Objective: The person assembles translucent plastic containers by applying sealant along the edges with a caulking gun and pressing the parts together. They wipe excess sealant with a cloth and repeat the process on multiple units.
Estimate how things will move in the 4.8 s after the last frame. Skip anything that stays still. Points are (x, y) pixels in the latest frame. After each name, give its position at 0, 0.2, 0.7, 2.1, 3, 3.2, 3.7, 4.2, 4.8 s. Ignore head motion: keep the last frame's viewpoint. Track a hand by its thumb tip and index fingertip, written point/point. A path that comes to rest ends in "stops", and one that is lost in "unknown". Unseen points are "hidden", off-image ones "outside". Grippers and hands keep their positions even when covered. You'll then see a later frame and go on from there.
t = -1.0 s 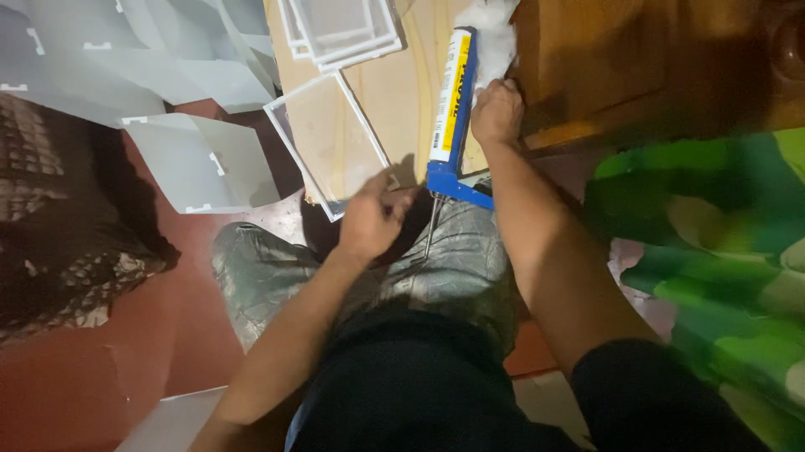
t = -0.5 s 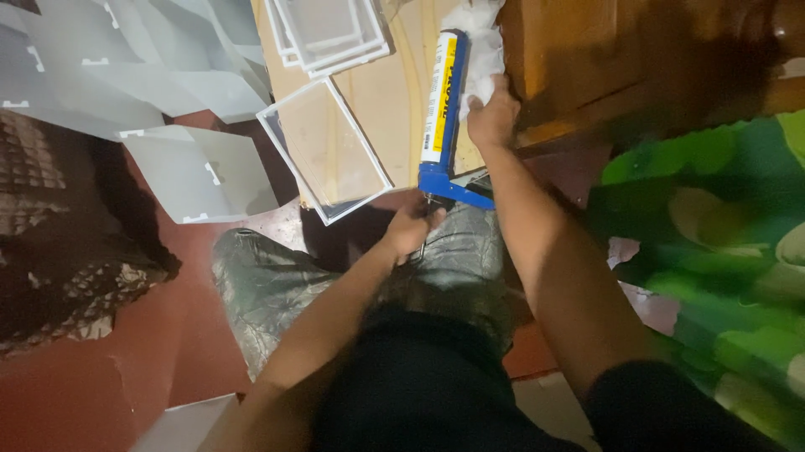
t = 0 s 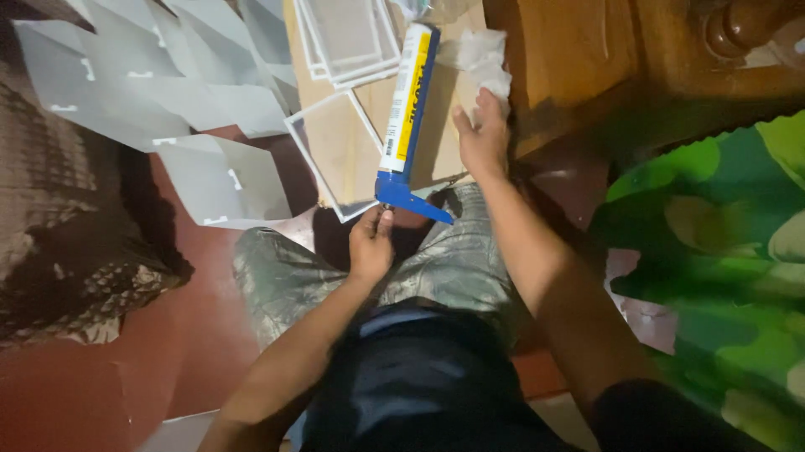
blue caulking gun with white and yellow sealant tube: (402, 132) (398, 127) (338, 100) (253, 128) (442, 135) (422, 139) stops
crumpled white cloth: (484, 65) (478, 102) stops
left hand: (388, 213)/(387, 205) (373, 222)/(372, 217) (338, 215)/(297, 163) (278, 198)/(295, 198) (362, 207)/(350, 162) (360, 200)/(347, 156) stops
right hand: (456, 112)/(483, 86) (458, 64)/(444, 42) outside (394, 3)/outside (453, 85)/(492, 38) (407, 151)/(402, 138) (397, 170)/(386, 159) stops

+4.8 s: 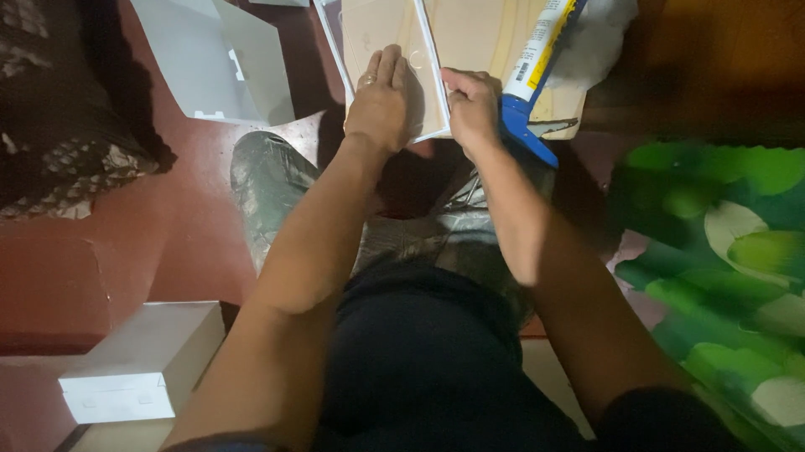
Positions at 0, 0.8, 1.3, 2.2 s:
right hand: (454, 95)/(441, 73) (461, 111)/(453, 76) (457, 112)/(441, 73) (460, 137)/(451, 122)

